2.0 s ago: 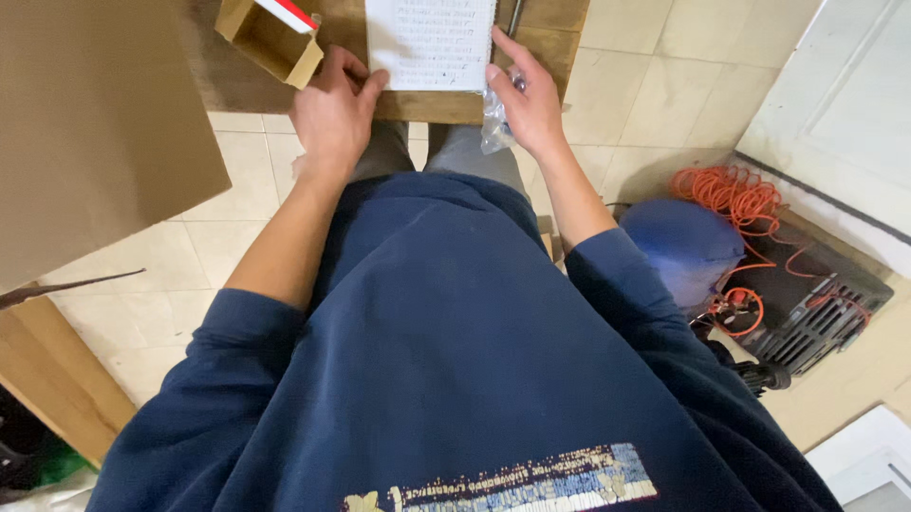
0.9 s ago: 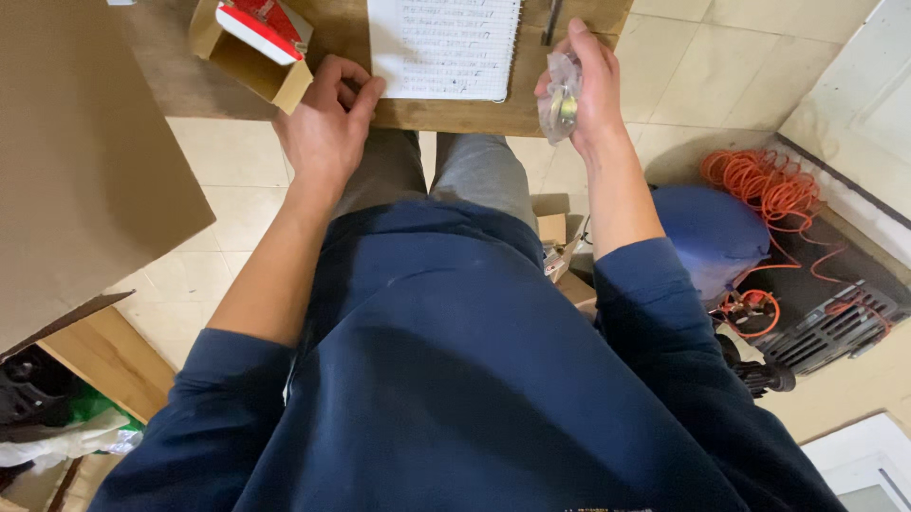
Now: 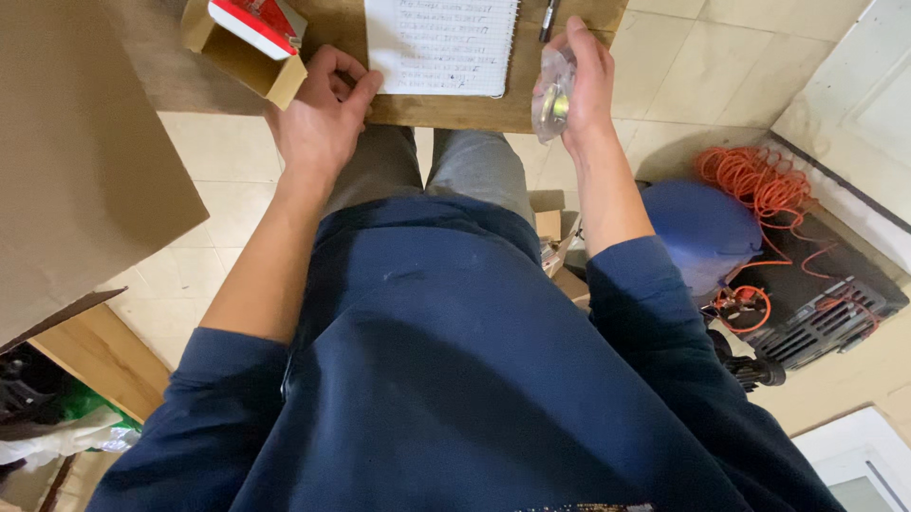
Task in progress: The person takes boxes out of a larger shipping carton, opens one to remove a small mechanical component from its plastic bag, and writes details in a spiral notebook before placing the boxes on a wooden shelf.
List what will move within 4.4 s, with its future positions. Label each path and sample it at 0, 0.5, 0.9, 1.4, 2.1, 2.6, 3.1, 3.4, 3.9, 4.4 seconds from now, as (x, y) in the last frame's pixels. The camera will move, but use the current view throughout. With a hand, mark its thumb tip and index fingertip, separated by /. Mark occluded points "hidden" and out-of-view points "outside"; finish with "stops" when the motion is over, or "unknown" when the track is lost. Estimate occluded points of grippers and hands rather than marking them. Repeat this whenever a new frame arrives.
clear plastic bag: (551, 94) (553, 95) (553, 82) (466, 123) (466, 125) (472, 150) (419, 134) (407, 122) (412, 129) (424, 134)
round brass mechanical component: (557, 105) (558, 105) (557, 96) (460, 140) (462, 136) (477, 155) (529, 120) (526, 116) (485, 147) (480, 161)
left hand: (375, 75)/(361, 86) (378, 77)/(361, 87) (376, 81)/(362, 87) (439, 116)/(438, 125) (436, 132)/(438, 151) (463, 149)/(430, 177) (386, 117)/(350, 146) (372, 110)/(348, 131) (372, 109)/(362, 108) (386, 117)/(379, 110)
right hand: (575, 22)/(551, 57) (574, 24)/(552, 56) (576, 24)/(544, 41) (500, 104)/(496, 91) (504, 134)/(515, 135) (483, 158)/(466, 113) (552, 106)/(516, 108) (533, 130)/(508, 110) (497, 139)/(477, 110) (481, 160)/(485, 87)

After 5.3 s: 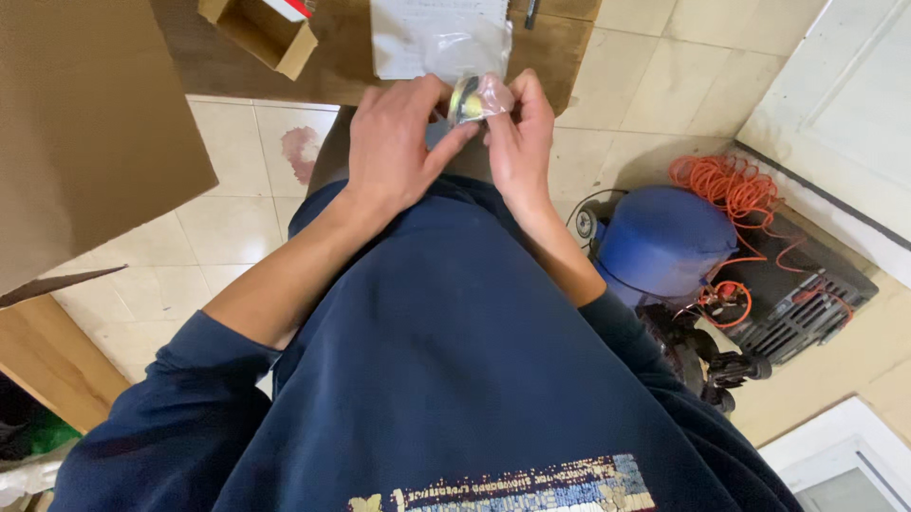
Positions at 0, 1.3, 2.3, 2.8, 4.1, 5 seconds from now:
small red and grey parts box: (260, 27) (260, 27) (260, 27) (260, 27) (260, 27) (345, 26)
clear plastic bag: (470, 64) (464, 100) (503, 114) (485, 143) (507, 88) hidden
round brass mechanical component: (468, 101) (447, 94) (484, 147) (481, 146) (505, 89) hidden
left hand: (478, 126)/(443, 117) (422, 81)/(419, 120) (474, 138)/(461, 149) (476, 125)/(477, 140) (332, 68)/(302, 35) (337, 47)/(359, 24)
right hand: (491, 84)/(507, 115) (469, 143)/(502, 75) (484, 106)/(478, 100) (490, 130)/(475, 110) (513, 97)/(510, 65) outside

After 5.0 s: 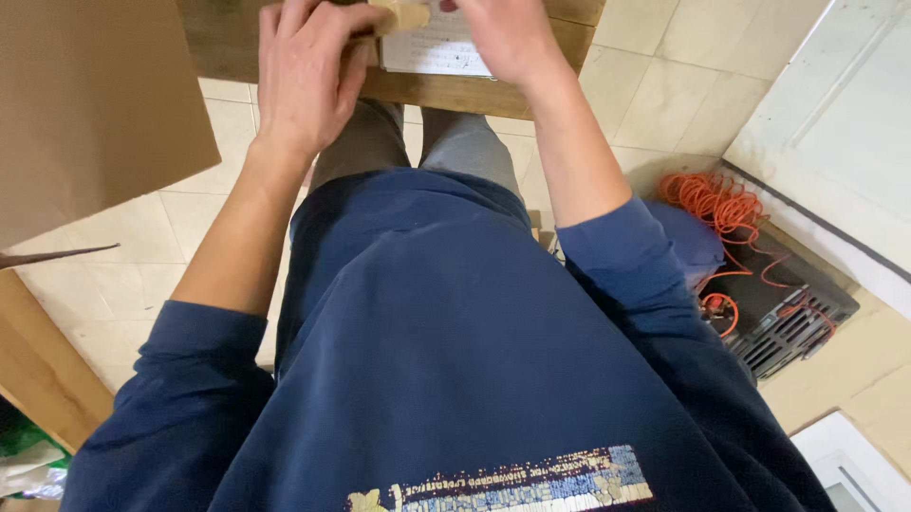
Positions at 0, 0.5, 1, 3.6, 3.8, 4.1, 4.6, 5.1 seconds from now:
small red and grey parts box: (367, 20) (340, 17) (330, 24) (336, 15) (336, 7) (343, 14) (411, 35) (406, 25)
left hand: (356, 41)/(380, 19) (351, 22)/(341, 14) (347, 25)/outside (348, 29)/outside (341, 27)/(323, 2) (292, 3)/outside (342, 44)/(343, 73) (337, 45)/(344, 10)

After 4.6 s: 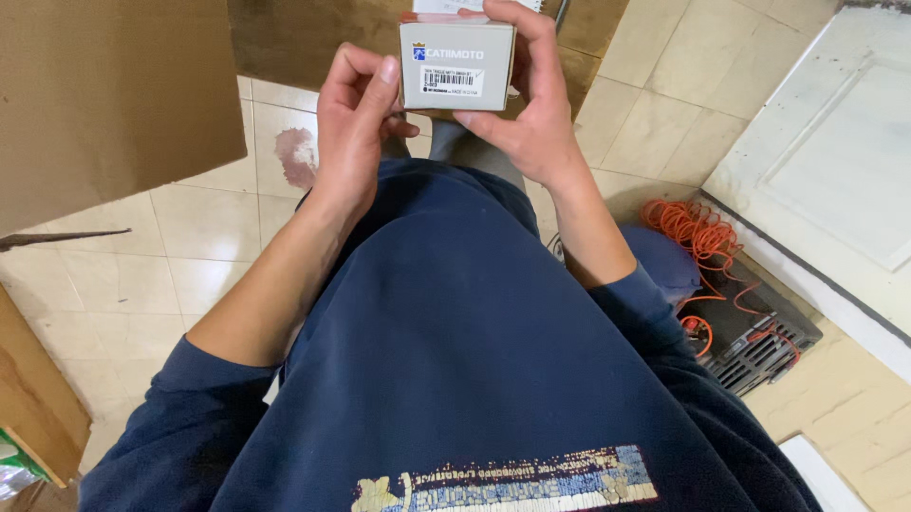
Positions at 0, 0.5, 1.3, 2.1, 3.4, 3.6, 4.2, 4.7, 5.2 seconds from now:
small red and grey parts box: (455, 61) (446, 52) (364, 8) outside stops
white spiral notebook: (491, 7) (491, 7) (491, 7) (511, 26) (499, 43) (502, 25) (489, 55) (497, 24) (497, 24)
dark pen: (561, 14) (561, 14) (560, 24) (564, 40) (600, 66) (572, 120) (571, 87) (570, 63) (557, 56)
left hand: (391, 63)/(385, 88) (387, 63)/(388, 30) outside (498, 96)/(495, 38) (433, 86)/(450, 66) (463, 91)/(465, 34) (410, 88)/(428, 55) (415, 121)/(436, 51) (418, 116)/(434, 52)
right hand: (455, 108)/(491, 14) (444, 100)/(483, 18) (550, 33)/(561, 43) (542, 71)/(540, 71) (617, 74)/(622, 94) (566, 56)/(573, 41) (562, 47)/(568, 42) (607, 48)/(560, 65) (537, 69)/(536, 59)

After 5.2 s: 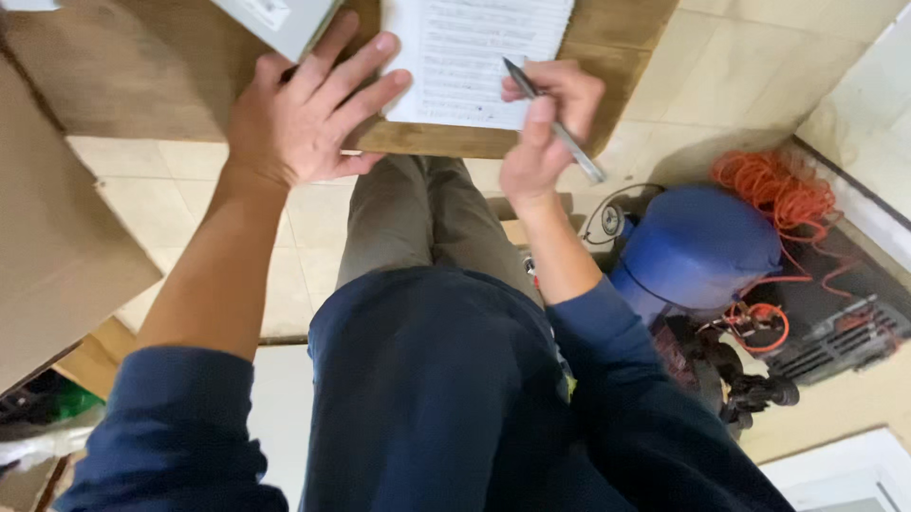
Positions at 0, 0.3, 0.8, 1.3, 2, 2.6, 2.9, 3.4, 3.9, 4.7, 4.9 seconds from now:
dark pen: (552, 119) (498, 145) (487, 134) (485, 130) (472, 92) (466, 95) (462, 93) (462, 94) (469, 91) (540, 134) (537, 131)
left hand: (390, 162)/(401, 76) (397, 155)/(409, 74) (391, 155)/(403, 75) (389, 154)/(405, 67) (398, 156)/(395, 52) stops
right hand: (536, 105)/(539, 82) (478, 115)/(491, 109) (474, 100)/(489, 97) (472, 96)/(484, 91) (447, 56)/(457, 50) (427, 59)/(439, 62) (424, 59)/(436, 58) (423, 59)/(435, 60) (423, 58)/(440, 54) (527, 95)/(543, 93) (523, 93)/(540, 90)

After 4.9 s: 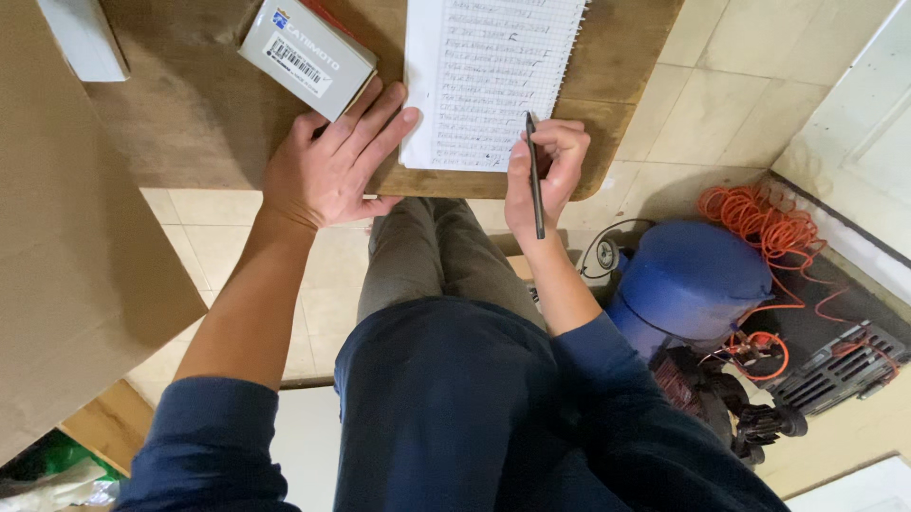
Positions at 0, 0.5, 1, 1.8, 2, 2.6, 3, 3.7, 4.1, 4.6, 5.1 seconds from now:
small red and grey parts box: (309, 57) (309, 57) (309, 57) (433, 203) (449, 416) outside outside outside outside outside outside
dark pen: (535, 175) (516, 149) (440, 21) (440, 21) (440, 21) (440, 21) (440, 21) hidden hidden hidden hidden
left hand: (403, 193)/(412, 111) (398, 194)/(412, 111) (400, 198)/(408, 121) (428, 224)/(377, 151) (318, 445)/(322, 279) outside/(244, 486) outside outside/(82, 506) outside outside outside
right hand: (522, 143)/(537, 140) (505, 130)/(518, 122) (442, 63)/outside (485, 270)/(466, 163) (527, 392)/(463, 353) (437, 503)/outside outside outside outside outside outside

